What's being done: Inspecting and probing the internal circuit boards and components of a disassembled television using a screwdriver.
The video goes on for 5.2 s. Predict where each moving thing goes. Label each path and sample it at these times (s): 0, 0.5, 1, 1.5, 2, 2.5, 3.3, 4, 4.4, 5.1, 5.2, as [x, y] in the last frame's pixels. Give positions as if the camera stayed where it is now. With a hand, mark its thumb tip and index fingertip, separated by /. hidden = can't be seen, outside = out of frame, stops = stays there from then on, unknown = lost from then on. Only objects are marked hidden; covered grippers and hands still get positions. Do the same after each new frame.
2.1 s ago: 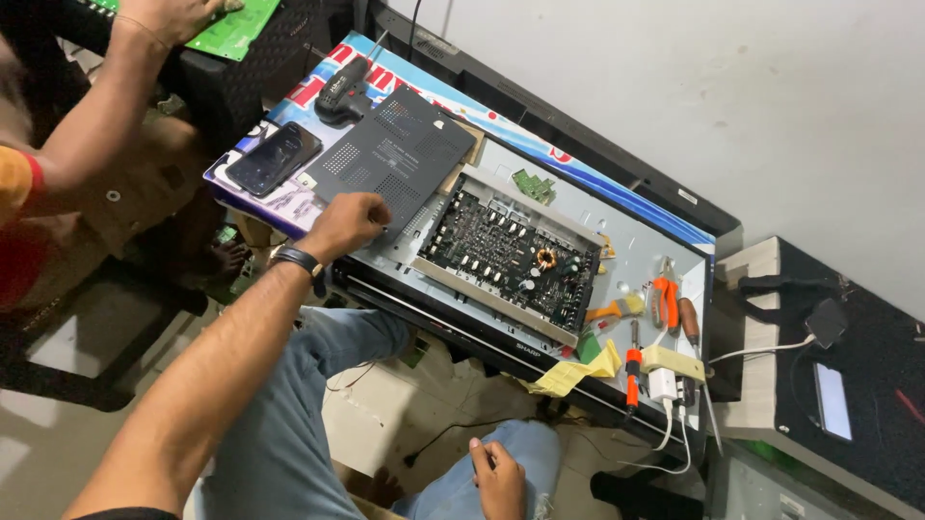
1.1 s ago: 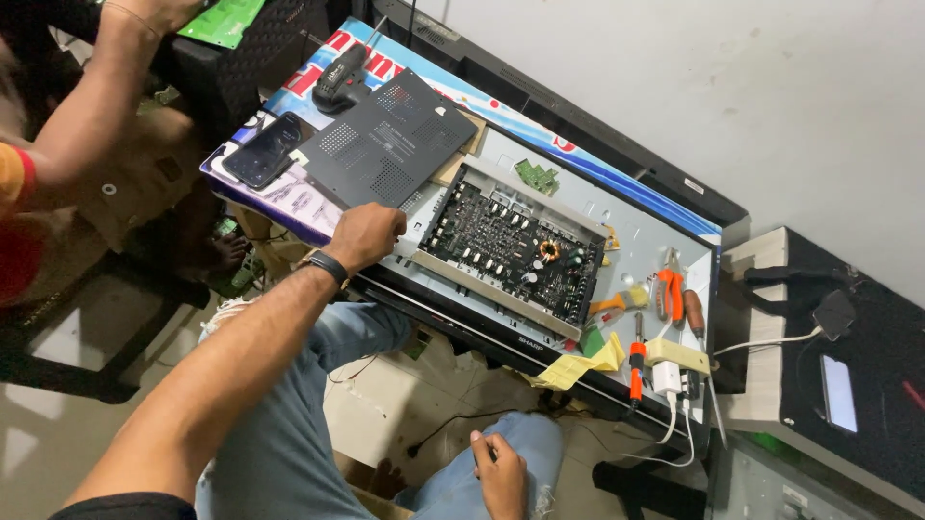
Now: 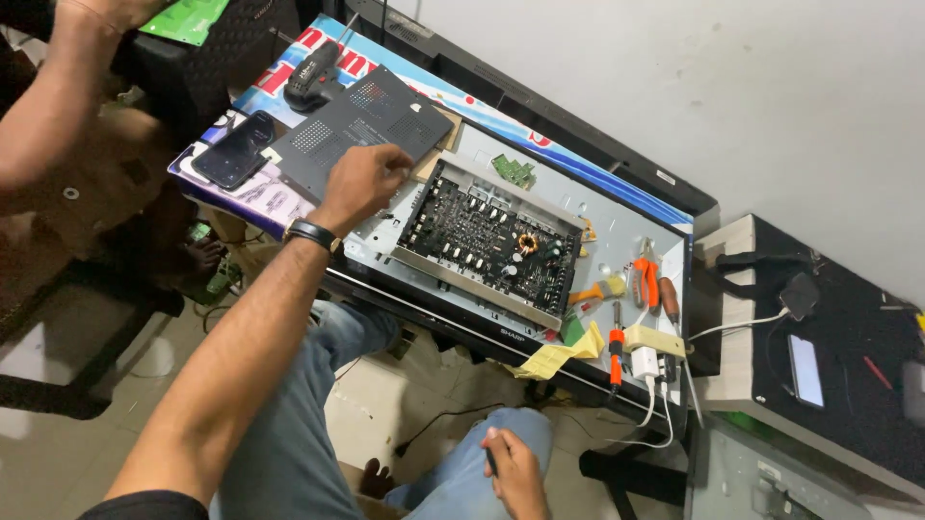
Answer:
red and black screwdriver: [491, 459] outside [697, 231] [592, 155] [573, 145] [563, 145] [557, 149] [549, 170] [561, 186] [533, 192] [529, 195]
left hand: [410, 169]/[413, 168] [462, 246]/[453, 255] [499, 255]/[519, 231] [505, 252]/[497, 261] [496, 259]/[490, 265] [495, 256]/[492, 261] [491, 261]/[490, 261] [490, 269]/[479, 268] [467, 243]/[464, 252] [473, 252]/[465, 263] [472, 258]/[465, 264]
right hand: [493, 427]/[483, 450] outside [780, 225]/[783, 257] [665, 127]/[657, 143] [648, 105]/[637, 109] [646, 96]/[622, 103] [640, 92]/[620, 113] [659, 126]/[616, 130] [680, 154]/[629, 151] [636, 167]/[584, 155] [629, 171]/[592, 155]

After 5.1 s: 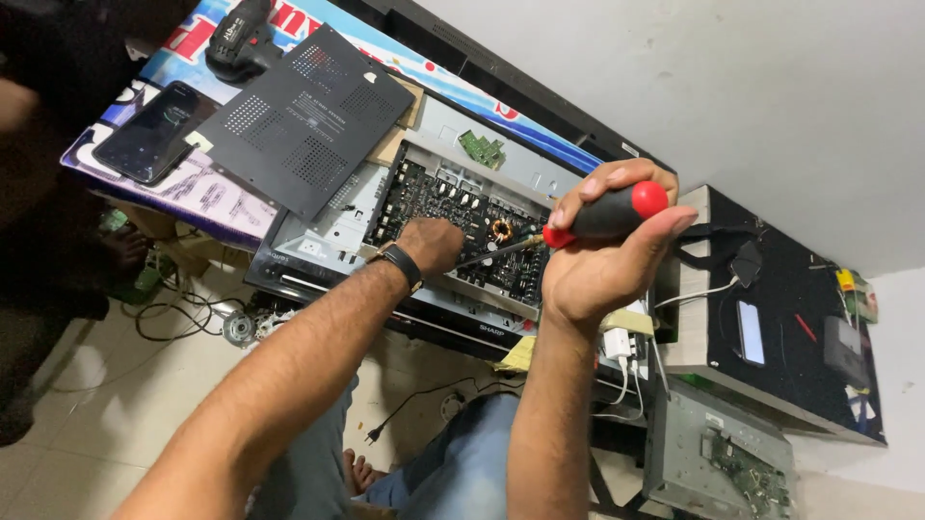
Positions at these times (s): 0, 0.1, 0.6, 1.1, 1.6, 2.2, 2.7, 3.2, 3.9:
red and black screwdriver: [556, 234] [552, 238] [556, 236] [580, 239] [601, 223] [600, 188] [593, 183] [608, 213] [596, 240]
left hand: [450, 249]/[442, 260] [449, 254]/[441, 261] [453, 253]/[445, 261] [444, 251]/[439, 262] [442, 245]/[437, 262] [462, 195]/[457, 202] [469, 228]/[462, 233] [439, 242]/[440, 260] [444, 240]/[445, 257]
right hand: [689, 221]/[612, 189] [681, 226]/[622, 190] [679, 228]/[626, 197] [718, 235]/[638, 197] [731, 229]/[661, 197] [686, 204]/[659, 171] [704, 201]/[663, 158] [735, 210]/[659, 185] [742, 244]/[666, 204]

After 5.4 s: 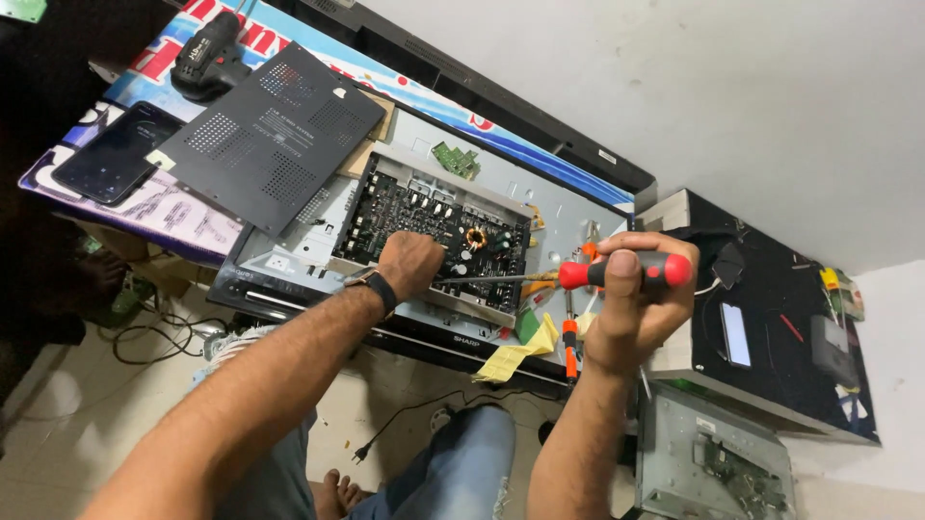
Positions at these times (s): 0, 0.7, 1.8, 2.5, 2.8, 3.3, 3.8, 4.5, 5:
red and black screwdriver: [572, 274] [618, 318] [543, 368] [571, 388] [593, 393] [616, 391] [614, 393] [587, 357] [481, 246]
left hand: [419, 263]/[418, 268] [423, 258]/[418, 264] [347, 226]/[348, 231] [311, 223]/[324, 229] [314, 218]/[320, 241] [305, 217]/[310, 239] [303, 212]/[306, 236] [357, 212]/[352, 215] [431, 272]/[427, 272]
right hand: [635, 248]/[635, 246] [713, 318]/[693, 302] [650, 442]/[645, 366] [675, 446]/[668, 384] [703, 454]/[696, 395] [737, 447]/[721, 393] [734, 447]/[719, 394] [682, 383]/[675, 343] [510, 212]/[553, 176]

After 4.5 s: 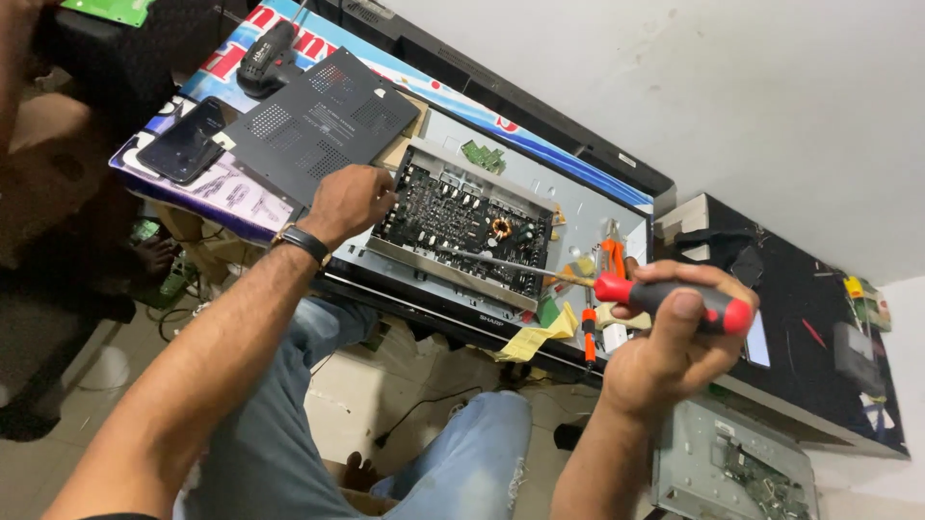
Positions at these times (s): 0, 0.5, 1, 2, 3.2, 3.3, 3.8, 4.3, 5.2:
red and black screwdriver: [607, 287] [519, 191] [514, 167] [497, 167] [493, 173] [493, 174] [507, 172] [510, 181] [511, 202]
left hand: [397, 193]/[392, 197] [462, 247]/[459, 247] [461, 245]/[456, 245] [459, 248]/[452, 246] [460, 252]/[453, 250] [460, 253]/[453, 251] [461, 254]/[452, 253] [437, 259]/[428, 257] [442, 263]/[430, 260]
right hand: [688, 296]/[684, 278] [546, 158]/[582, 134] [541, 134]/[576, 104] [525, 137]/[544, 104] [554, 146]/[533, 152] [565, 134]/[536, 157] [586, 146]/[546, 151] [601, 154]/[537, 151] [622, 196]/[562, 157]

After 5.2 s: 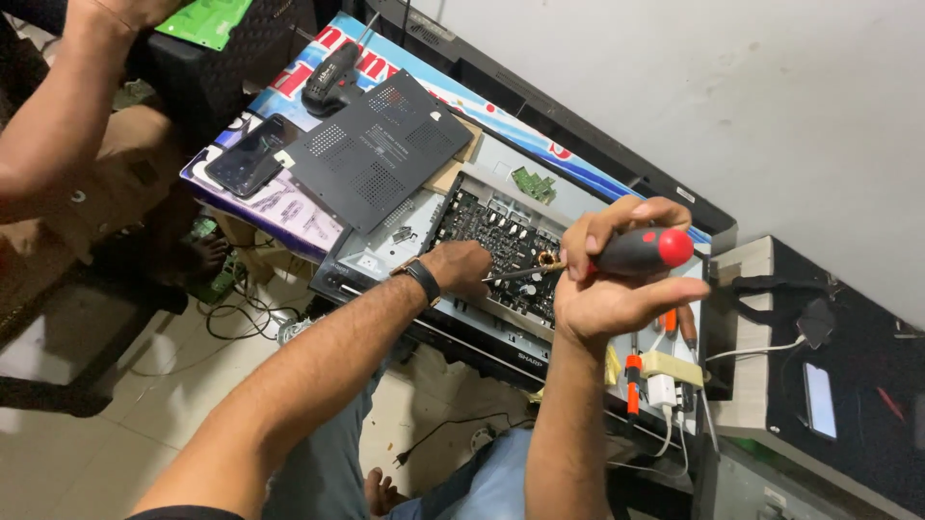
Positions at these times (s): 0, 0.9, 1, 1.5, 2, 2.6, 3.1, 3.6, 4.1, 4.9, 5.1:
red and black screwdriver: [578, 264] [573, 260] [568, 255] [579, 257] [584, 255] [587, 250] [596, 260] [606, 264] [589, 272] [593, 283] [593, 284]
left hand: [484, 292]/[472, 288] [481, 295]/[468, 289] [481, 296]/[468, 289] [479, 295]/[467, 289] [481, 296]/[468, 291] [476, 289]/[473, 290] [473, 277]/[477, 288] [473, 281]/[474, 289] [475, 276]/[469, 283] stops
right hand: [710, 276]/[639, 221] [694, 270]/[627, 221] [698, 258]/[614, 223] [710, 273]/[627, 224] [698, 267]/[618, 216] [674, 246]/[595, 234] [684, 262]/[601, 254] [694, 281]/[628, 245] [663, 252]/[606, 251] [698, 301]/[638, 259] [699, 292]/[630, 255]

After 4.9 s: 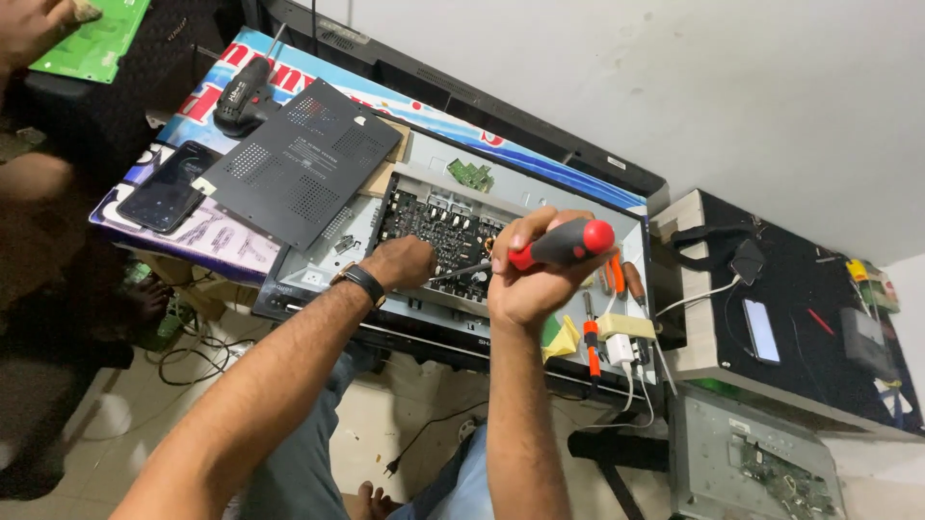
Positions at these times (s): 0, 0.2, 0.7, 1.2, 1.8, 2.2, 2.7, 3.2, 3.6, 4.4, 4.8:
red and black screwdriver: [517, 257] [515, 258] [515, 269] [520, 287] [541, 307] [599, 384] [647, 517] [655, 518] [665, 489] outside outside
small metal clamp: hidden hidden hidden hidden hidden [428, 269] [390, 257] hidden hidden hidden hidden
left hand: [428, 272]/[421, 279] [427, 272]/[420, 279] [428, 272]/[420, 279] [429, 270]/[420, 281] [425, 274]/[433, 274] [420, 274]/[430, 264] [383, 259]/[388, 247] [345, 238]/[350, 232] [336, 241]/[348, 241] [280, 192]/[275, 210] [260, 204]/[227, 223]
right hand: [611, 256]/[554, 227] [608, 248]/[543, 224] [627, 283]/[552, 240] [615, 283]/[540, 275] [653, 293]/[570, 298] [715, 443]/[640, 365] outside/[688, 494] outside/[693, 514] outside/[688, 481] outside outside

